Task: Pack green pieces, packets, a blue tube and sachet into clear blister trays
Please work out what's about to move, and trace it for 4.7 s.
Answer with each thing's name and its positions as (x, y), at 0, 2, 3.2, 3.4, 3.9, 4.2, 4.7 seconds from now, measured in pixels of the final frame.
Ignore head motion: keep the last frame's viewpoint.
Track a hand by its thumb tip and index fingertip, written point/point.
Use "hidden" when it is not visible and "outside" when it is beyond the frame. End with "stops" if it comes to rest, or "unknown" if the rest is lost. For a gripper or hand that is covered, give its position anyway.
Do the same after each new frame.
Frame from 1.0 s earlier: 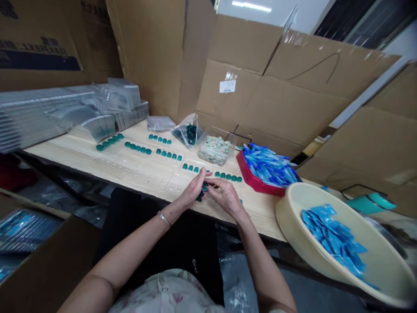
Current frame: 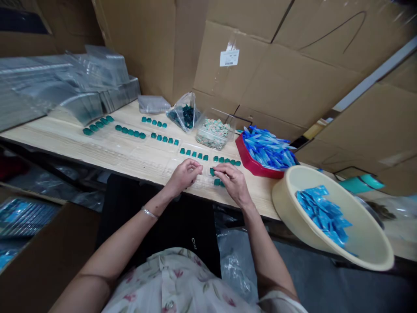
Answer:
green plastic piece: (212, 171) (215, 182) hidden hidden hidden hidden hidden
handful of green pieces: hidden (187, 168) (179, 163) (180, 163) (183, 166) (184, 166) hidden
green plastic piece: hidden hidden (194, 159) (196, 157) (196, 160) (193, 161) (194, 170)
left hand: (204, 166)/(200, 167) (191, 155)/(190, 153) (192, 158)/(193, 159) (193, 159)/(193, 159) (194, 163)/(193, 161) (191, 164)/(193, 161) (192, 171)/(196, 169)
right hand: (215, 172)/(211, 170) (398, 165)/(390, 183) (197, 161)/(196, 155) (195, 162)/(195, 156) (199, 163)/(195, 158) (196, 166)/(193, 161) (198, 167)/(196, 165)

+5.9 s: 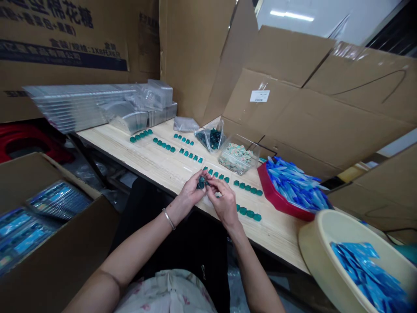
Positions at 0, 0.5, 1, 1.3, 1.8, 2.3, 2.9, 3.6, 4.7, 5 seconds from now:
handful of green pieces: (201, 183) (205, 189) (203, 182) (203, 181) (204, 182) (205, 182) (197, 184) (187, 186) (196, 189) (195, 185)
green plastic piece: hidden (216, 176) (216, 176) (216, 176) (218, 179) (214, 180) (214, 185) hidden hidden (211, 195)
left hand: (205, 171)/(206, 175) (214, 179)/(213, 177) (215, 180)/(216, 182) (215, 179)/(215, 181) (215, 183)/(217, 186) (211, 182)/(214, 180) (212, 187)/(217, 186) (197, 175)/(198, 175) (196, 177)/(200, 176) (198, 174)/(202, 172)
right hand: (209, 186)/(206, 182) (220, 177)/(220, 176) (220, 179)/(219, 177) (219, 180)/(219, 177) (220, 183)/(216, 178) (219, 185)/(216, 179) (218, 186)/(216, 182) (209, 194)/(207, 197) (211, 195)/(210, 188) (203, 188)/(200, 182)

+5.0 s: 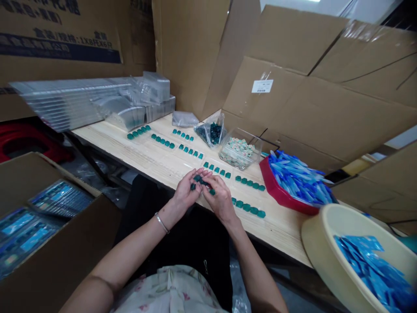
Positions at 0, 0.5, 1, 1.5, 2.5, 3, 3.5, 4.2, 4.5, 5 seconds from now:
handful of green pieces: (196, 182) (195, 181) hidden hidden hidden hidden hidden (185, 191) (181, 191) (175, 191)
green plastic piece: hidden (209, 177) (212, 177) (210, 179) (207, 187) (207, 187) (206, 187) hidden hidden hidden
green plastic piece: hidden hidden hidden hidden hidden hidden hidden (202, 175) (199, 182) (199, 186)
left hand: (199, 171)/(203, 169) (208, 178)/(208, 179) (207, 176)/(207, 181) (208, 179)/(205, 181) (197, 176)/(197, 176) (197, 177)/(198, 176) (199, 181)/(200, 179) (193, 171)/(199, 170) (186, 175)/(188, 173) (184, 173)/(187, 172)
right hand: (204, 186)/(201, 179) (211, 182)/(211, 176) (215, 181)/(217, 177) (213, 182)/(214, 177) (208, 187)/(204, 186) (208, 187)/(205, 186) (209, 190)/(204, 190) (205, 175)/(203, 171) (202, 181)/(198, 180) (201, 185)/(199, 188)

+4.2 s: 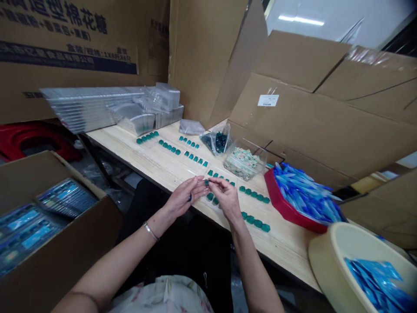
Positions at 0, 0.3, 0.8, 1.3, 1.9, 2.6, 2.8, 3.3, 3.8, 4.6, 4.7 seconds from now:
handful of green pieces: (190, 197) (186, 197) (179, 197) hidden hidden hidden hidden hidden hidden hidden hidden
green plastic piece: (207, 183) (204, 189) (203, 193) hidden hidden hidden hidden hidden hidden hidden hidden
green plastic piece: hidden hidden hidden (186, 188) (202, 181) (206, 182) stops
left hand: (198, 178)/(204, 177) (191, 181)/(192, 180) (189, 180)/(192, 179) (186, 170)/(197, 173) (200, 183)/(202, 179) (204, 186)/(206, 186) (203, 187)/(205, 188) (202, 184)/(201, 185) (203, 187)/(200, 181) stops
right hand: (210, 183)/(208, 179) (206, 188)/(202, 187) (205, 192)/(202, 196) (188, 192)/(184, 185) (206, 181)/(203, 179) (208, 182)/(207, 181) (209, 183)/(207, 182) (206, 188)/(207, 182) (209, 187)/(207, 185) stops

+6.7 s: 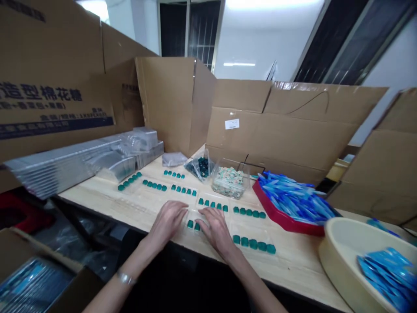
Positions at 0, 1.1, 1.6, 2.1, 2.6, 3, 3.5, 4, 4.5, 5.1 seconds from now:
handful of green pieces: hidden hidden (203, 160) (204, 160) (190, 202) (168, 208) (149, 216) (153, 228) (154, 228) (153, 224)
green plastic piece: hidden hidden hidden hidden (202, 210) (198, 203) (182, 209) (178, 220) (173, 224) (172, 226)
left hand: (188, 210)/(192, 206) (214, 163)/(211, 163) (205, 150)/(207, 151) (201, 151)/(206, 152) (186, 189)/(190, 192) (165, 197)/(167, 199) (149, 199)/(151, 203) (154, 210)/(158, 213) (153, 211)/(157, 214) (151, 209)/(153, 210)

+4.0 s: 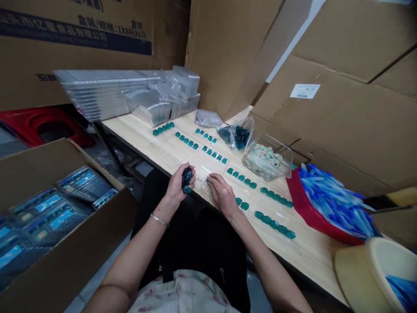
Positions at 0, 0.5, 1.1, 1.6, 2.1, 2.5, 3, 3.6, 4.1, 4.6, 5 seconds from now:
handful of green pieces: (187, 179) (188, 180) (187, 176) (192, 166) (178, 164) (177, 165) (178, 165) (180, 167) (180, 165) (189, 163) (191, 164)
green plastic piece: hidden hidden hidden (198, 170) (200, 169) (198, 177) stops
green plastic piece: hidden hidden hidden hidden hidden hidden hidden hidden (198, 158) (201, 158) (205, 164)
left hand: (190, 164)/(192, 168) (189, 165)/(192, 168) (187, 162)/(189, 164) (190, 154)/(191, 156) (176, 154)/(178, 155) (174, 154)/(176, 156) (175, 155)/(178, 156) (180, 157)/(180, 157) (181, 152)/(184, 155) (199, 161)/(199, 159) (201, 161)/(201, 163)
right hand: (212, 184)/(204, 178) (207, 185)/(201, 183) (205, 184)/(203, 180) (202, 175)/(199, 169) (204, 172)/(202, 169) (198, 178)/(197, 178) (197, 178)/(200, 181) (187, 170)/(182, 162) (202, 158)/(201, 154) (205, 159)/(204, 153) (207, 164)/(208, 159)

